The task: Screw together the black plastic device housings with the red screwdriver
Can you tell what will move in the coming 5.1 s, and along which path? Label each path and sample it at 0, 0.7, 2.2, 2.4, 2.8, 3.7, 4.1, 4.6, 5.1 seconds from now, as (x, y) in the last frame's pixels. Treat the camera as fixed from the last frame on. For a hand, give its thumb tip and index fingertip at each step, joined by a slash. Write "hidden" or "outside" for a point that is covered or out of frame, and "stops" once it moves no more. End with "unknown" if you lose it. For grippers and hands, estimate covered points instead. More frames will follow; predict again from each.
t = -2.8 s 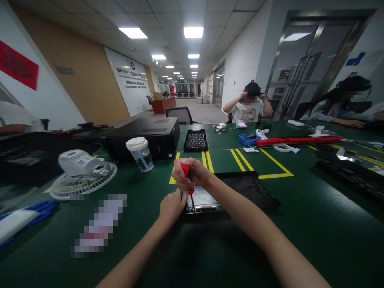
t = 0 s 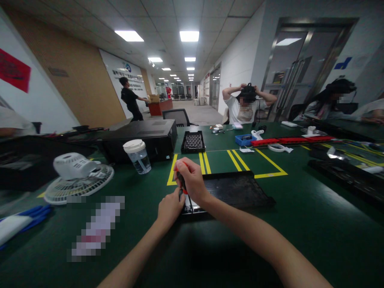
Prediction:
red and black screwdriver: (185, 189) (191, 186) (190, 182) (186, 182) (187, 185) (186, 185) stops
right hand: (178, 162)/(176, 170) (186, 161)/(183, 167) (190, 156)/(186, 159) (184, 158)/(179, 163) (185, 161)/(186, 169) (181, 161)/(180, 171) (180, 163)/(178, 172) (184, 161)/(180, 169) (184, 164)/(179, 172)

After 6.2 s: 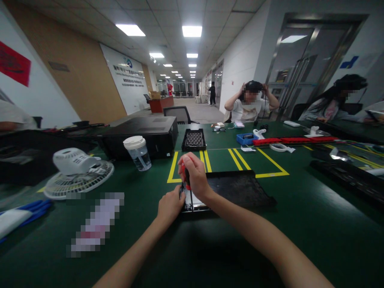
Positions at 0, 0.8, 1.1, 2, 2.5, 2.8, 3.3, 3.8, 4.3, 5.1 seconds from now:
left hand: (184, 192)/(182, 188) (183, 193)/(181, 189) (184, 192)/(182, 189) (184, 192)/(181, 188) (182, 193)/(179, 192) (182, 192)/(179, 199) (182, 193)/(179, 197) (182, 193)/(179, 199) (183, 192)/(181, 190) (184, 192)/(181, 187)
right hand: (185, 156)/(181, 165) (181, 158)/(177, 163) (184, 157)/(181, 161) (190, 158)/(183, 164) (172, 160)/(172, 173) (175, 164)/(176, 177) (180, 164)/(179, 174) (178, 166)/(177, 177) (182, 161)/(180, 172) (189, 156)/(185, 165)

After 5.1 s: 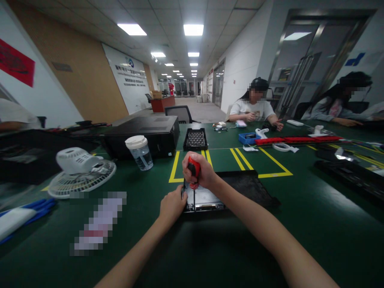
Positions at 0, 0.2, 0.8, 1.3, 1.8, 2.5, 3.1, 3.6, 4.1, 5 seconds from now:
right hand: (192, 156)/(188, 166) (192, 156)/(188, 164) (195, 154)/(190, 162) (198, 154)/(193, 163) (202, 153)/(197, 161) (203, 154)/(200, 160) (201, 154)/(191, 159) (198, 159)/(192, 162) (188, 161)/(188, 168) (187, 160)/(185, 171)

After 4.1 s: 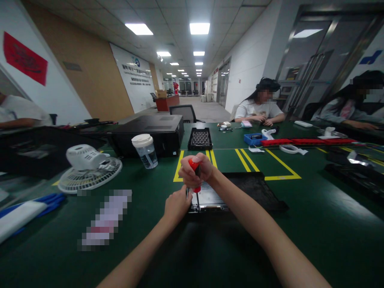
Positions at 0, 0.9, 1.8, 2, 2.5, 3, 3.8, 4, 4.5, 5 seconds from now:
red and black screwdriver: (197, 185) (197, 186) (197, 185) (198, 185) (200, 185) (198, 187) (199, 187) (200, 187) (203, 186) (205, 185)
right hand: (196, 161)/(195, 169) (195, 161)/(193, 172) (193, 158)/(189, 167) (194, 158)/(191, 166) (200, 155)/(196, 164) (196, 159)/(192, 168) (196, 159)/(193, 168) (197, 158)/(193, 165) (203, 157)/(198, 163) (213, 156)/(203, 162)

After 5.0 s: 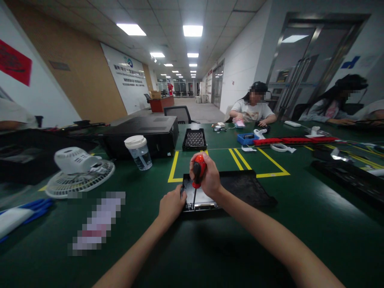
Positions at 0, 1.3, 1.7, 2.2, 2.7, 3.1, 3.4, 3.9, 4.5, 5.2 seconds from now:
right hand: (204, 155)/(194, 161) (190, 161)/(189, 174) (189, 160)/(186, 172) (190, 156)/(186, 167) (189, 156)/(185, 164) (190, 158)/(185, 166) (191, 158)/(186, 166) (196, 156)/(191, 164) (195, 154)/(190, 161) (187, 157)/(185, 163)

